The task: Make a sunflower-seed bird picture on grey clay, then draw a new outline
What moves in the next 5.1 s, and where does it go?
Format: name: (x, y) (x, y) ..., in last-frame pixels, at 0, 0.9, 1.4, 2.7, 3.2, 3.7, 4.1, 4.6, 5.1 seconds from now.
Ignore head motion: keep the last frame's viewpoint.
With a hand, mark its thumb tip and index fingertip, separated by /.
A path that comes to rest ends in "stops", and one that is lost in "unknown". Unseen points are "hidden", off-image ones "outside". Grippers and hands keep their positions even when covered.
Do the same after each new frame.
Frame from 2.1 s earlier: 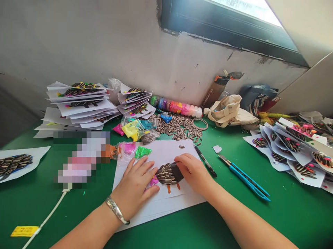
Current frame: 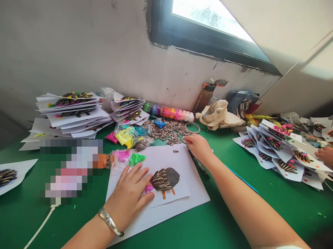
striped sunflower seed: (185, 141) (176, 166) (169, 173) (169, 173) hidden hidden hidden hidden hidden
striped sunflower seed: hidden hidden hidden hidden (186, 143) (185, 146) (171, 175) (170, 176) (168, 176)
right hand: (188, 142)/(184, 143) (182, 162)/(178, 164) (177, 173)/(168, 175) (173, 172)/(171, 176) (191, 144)/(188, 148) (188, 149)/(184, 149) (178, 175)/(171, 177) (176, 175)/(169, 177) (174, 175)/(169, 178)

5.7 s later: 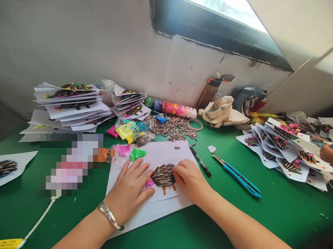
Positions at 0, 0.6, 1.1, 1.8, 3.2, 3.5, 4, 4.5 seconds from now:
striped sunflower seed: hidden hidden (184, 149) (173, 174) (173, 174) hidden hidden hidden
right hand: (176, 172)/(173, 178) (186, 136)/(184, 139) (188, 149)/(185, 150) (177, 173)/(174, 176) (179, 172)/(177, 178) (188, 144)/(185, 149) (184, 139)/(182, 144) (182, 180)/(173, 179)

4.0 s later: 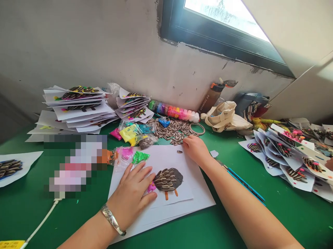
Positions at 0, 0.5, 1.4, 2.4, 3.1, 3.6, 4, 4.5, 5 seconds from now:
right hand: (187, 143)/(185, 148) (185, 185)/(176, 184) (184, 183)/(176, 183) (180, 184)/(176, 190) (181, 183)/(179, 189) (185, 177)/(183, 180) (201, 142)/(194, 142) (189, 145)/(190, 140) (191, 142)/(190, 143)

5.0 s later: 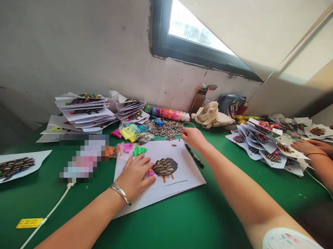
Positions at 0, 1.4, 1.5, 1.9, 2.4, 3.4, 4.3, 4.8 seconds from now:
striped sunflower seed: (182, 133) (170, 159) (169, 159) (172, 158) (171, 159) hidden hidden hidden
striped sunflower seed: hidden hidden hidden hidden hidden hidden (178, 142) (173, 159)
right hand: (183, 136)/(182, 138) (173, 158)/(170, 161) (172, 158)/(170, 161) (176, 157)/(173, 160) (174, 158)/(172, 160) (186, 136)/(184, 138) (182, 144)/(178, 145) (176, 160)/(173, 160)

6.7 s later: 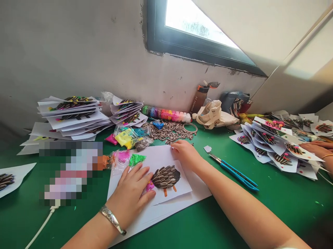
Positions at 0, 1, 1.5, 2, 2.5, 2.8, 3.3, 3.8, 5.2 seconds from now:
striped sunflower seed: (171, 146) (178, 169) (176, 170) (175, 171) (177, 171) (176, 171) hidden hidden hidden
striped sunflower seed: (175, 150) (175, 150) (175, 150) (175, 150) (175, 150) (175, 150) (175, 150) (177, 146) (181, 174)
right hand: (177, 147)/(172, 150) (183, 170)/(177, 171) (182, 171)/(177, 173) (180, 171)/(176, 175) (182, 171)/(180, 175) (181, 171)/(178, 175) (183, 158)/(178, 160) (182, 151)/(176, 151) (183, 175)/(181, 178)

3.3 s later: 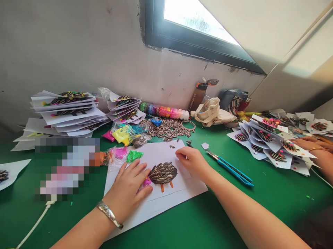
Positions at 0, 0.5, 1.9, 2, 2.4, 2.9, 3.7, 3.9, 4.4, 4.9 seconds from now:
striped sunflower seed: (172, 147) (174, 143) (177, 170) (176, 170) (174, 172) hidden hidden hidden hidden hidden
striped sunflower seed: (177, 140) (177, 140) (177, 140) (177, 140) (177, 140) (177, 140) (182, 158) (178, 167) (176, 168) (177, 169)
right hand: (180, 155)/(175, 157) (179, 148)/(173, 148) (180, 171)/(177, 174) (180, 172)/(178, 175) (179, 173)/(179, 180) (184, 158)/(180, 161) (185, 157)/(180, 156) (182, 166)/(178, 167) stops

